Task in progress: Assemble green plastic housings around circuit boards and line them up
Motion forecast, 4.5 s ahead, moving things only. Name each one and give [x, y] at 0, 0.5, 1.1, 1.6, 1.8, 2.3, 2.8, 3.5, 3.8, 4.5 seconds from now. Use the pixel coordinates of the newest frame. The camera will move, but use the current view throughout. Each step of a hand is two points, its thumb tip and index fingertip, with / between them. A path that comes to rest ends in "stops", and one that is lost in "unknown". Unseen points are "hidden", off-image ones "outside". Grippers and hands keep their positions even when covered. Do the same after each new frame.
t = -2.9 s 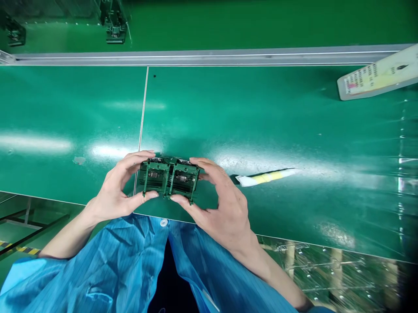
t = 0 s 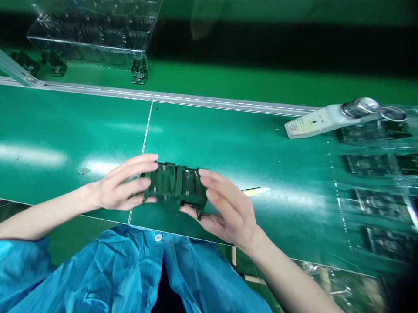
green plastic housing with circuit board: [154, 184] [150, 181] [153, 176] [153, 176] [155, 176] stops
green plastic housing with circuit board: [191, 188] [170, 189] [175, 185] [177, 181] [180, 182] [180, 182] [180, 182] [182, 182] [182, 184] [182, 186]
yellow and white cleaning swab: [251, 191] [251, 191] [251, 191] [251, 191] [251, 191] [251, 191] [213, 196] [210, 191] [246, 190] [209, 190]
right hand: [187, 205]/[191, 198] [168, 191]/[172, 176] [171, 193]/[178, 171] [172, 192]/[179, 170] [175, 197]/[184, 172] [243, 203]/[240, 183] [218, 205]/[212, 198] [219, 200]/[211, 193] [237, 197]/[228, 189] [197, 199]/[196, 192]

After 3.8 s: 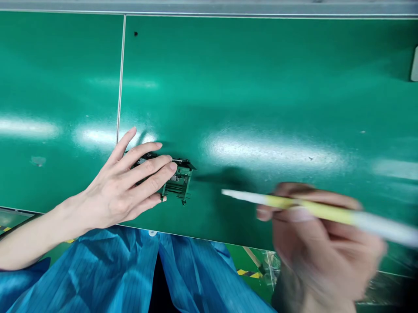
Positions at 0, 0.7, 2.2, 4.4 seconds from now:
green plastic housing with circuit board: [145, 160] [145, 162] [144, 163] [147, 179]
yellow and white cleaning swab: [320, 211] [227, 202] [243, 227] [245, 181]
left hand: [164, 193]/[175, 171] [162, 193]/[177, 172] [161, 194]/[172, 173] [161, 201]/[171, 157]
right hand: [275, 198]/[262, 189] [203, 197]/[201, 192] [216, 214]/[213, 211] [222, 166]/[215, 183]

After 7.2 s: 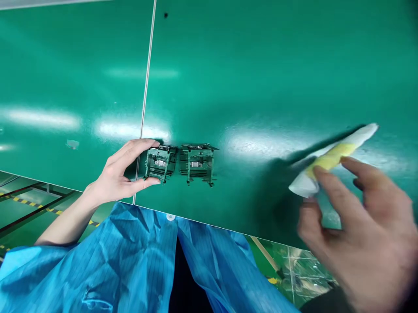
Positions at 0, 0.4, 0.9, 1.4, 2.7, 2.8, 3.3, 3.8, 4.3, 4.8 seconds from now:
green plastic housing with circuit board: [159, 163] [165, 161] [165, 161] [194, 156] [227, 130] hidden hidden hidden hidden hidden
green plastic housing with circuit board: [199, 163] [198, 164] [207, 163] [231, 172] [248, 151] outside hidden hidden hidden hidden
yellow and white cleaning swab: [333, 157] [366, 181] stops
left hand: [162, 183]/[160, 140] [169, 178]/[169, 138] [170, 187]/[165, 122] [224, 159]/[240, 148] [149, 165]/[145, 125] [143, 152]/[142, 122] [221, 80]/[220, 70] [283, 59]/[275, 37] [274, 75]/[264, 52] [262, 85]/[325, 13]
right hand: [309, 199]/[329, 164] [196, 176]/[194, 143] [198, 174]/[213, 129] unknown

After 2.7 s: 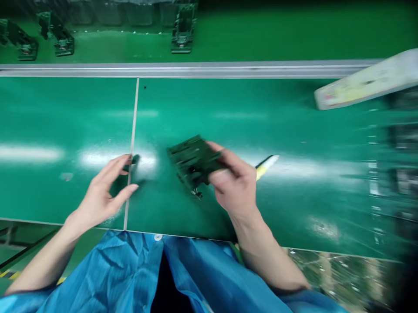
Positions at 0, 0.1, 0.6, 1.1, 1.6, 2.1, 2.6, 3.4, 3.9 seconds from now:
green plastic housing with circuit board: [188, 156] [298, 144] [363, 176] outside outside outside outside hidden hidden
green plastic housing with circuit board: [202, 170] [278, 192] [322, 227] [381, 259] outside outside outside hidden hidden
green plastic housing with circuit board: [184, 30] [184, 30] [184, 30] [184, 30] [184, 30] [184, 30] [184, 30] [203, 25] [157, 46]
left hand: [136, 187]/[133, 155] [132, 176]/[130, 153] [182, 124]/[182, 117] [213, 115]/[208, 102] [211, 123]/[205, 108] [207, 127]/[225, 97] [209, 127]/[211, 108] [220, 122]/[218, 107] [225, 117]/[226, 103]
right hand: [187, 163]/[189, 147] [239, 146]/[211, 137] [366, 188]/[295, 149] outside/[406, 185] outside outside outside [203, 36]/[206, 23] [144, 55]/[151, 46]

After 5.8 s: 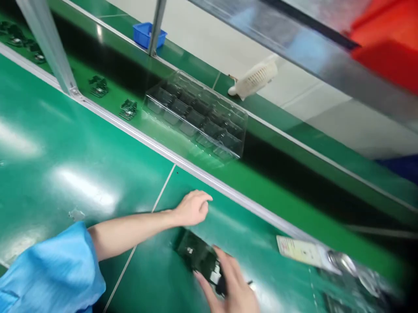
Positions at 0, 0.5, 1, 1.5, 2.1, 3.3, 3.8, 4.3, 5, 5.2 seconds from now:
green plastic housing with circuit board: [213, 270] [182, 268] [174, 265] [172, 266] [178, 283] [195, 285] [162, 266] [165, 273] [170, 294] [172, 295]
green plastic housing with circuit board: [192, 249] [150, 253] [150, 253] [154, 257] [167, 270] [165, 268] [144, 255] [146, 259] [150, 270] [151, 270]
left hand: [213, 204]/[213, 200] [154, 257]/[163, 228] [155, 249]/[159, 246] [165, 261]/[164, 254] [179, 287]/[193, 255] [148, 269]/[164, 225] [141, 281]/[156, 231] [139, 277]/[156, 232] [148, 295]/[167, 245] [151, 295]/[168, 246]
right hand: [200, 271]/[205, 246] [167, 279]/[191, 245] [163, 273]/[188, 248] [163, 273]/[184, 246] [171, 294]/[194, 268] [183, 290]/[203, 264] [156, 275]/[171, 251] [161, 280]/[175, 259] [178, 307]/[182, 273] [178, 306]/[186, 276]

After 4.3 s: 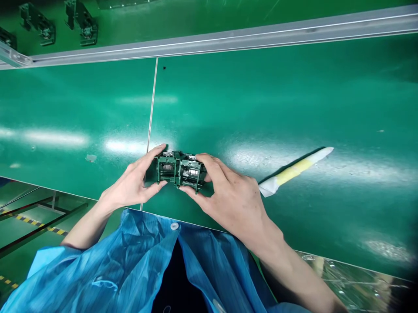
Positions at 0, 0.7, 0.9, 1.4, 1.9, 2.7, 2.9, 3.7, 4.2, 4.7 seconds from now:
green plastic housing with circuit board: [190, 173] [186, 183] [189, 183] [224, 192] [224, 194] [210, 192] [210, 192] [208, 191] [203, 187] [199, 183]
green plastic housing with circuit board: [168, 169] [163, 172] [165, 172] [192, 185] [188, 186] [173, 180] [174, 181] [174, 181] [172, 181] [170, 176]
left hand: [165, 182]/[166, 144] [167, 189]/[169, 146] [170, 188]/[172, 146] [185, 209]/[205, 163] [182, 210]/[200, 160] [176, 198]/[179, 154] [177, 198]/[179, 154] [178, 200]/[180, 157] [176, 196]/[178, 158] [173, 192]/[172, 156]
right hand: [186, 178]/[193, 158] [187, 187]/[184, 159] [190, 187]/[190, 160] [200, 208]/[218, 162] [204, 211]/[217, 164] [193, 201]/[211, 169] [193, 199]/[209, 168] [190, 200]/[206, 165] [188, 199]/[203, 166] [187, 197]/[199, 159]

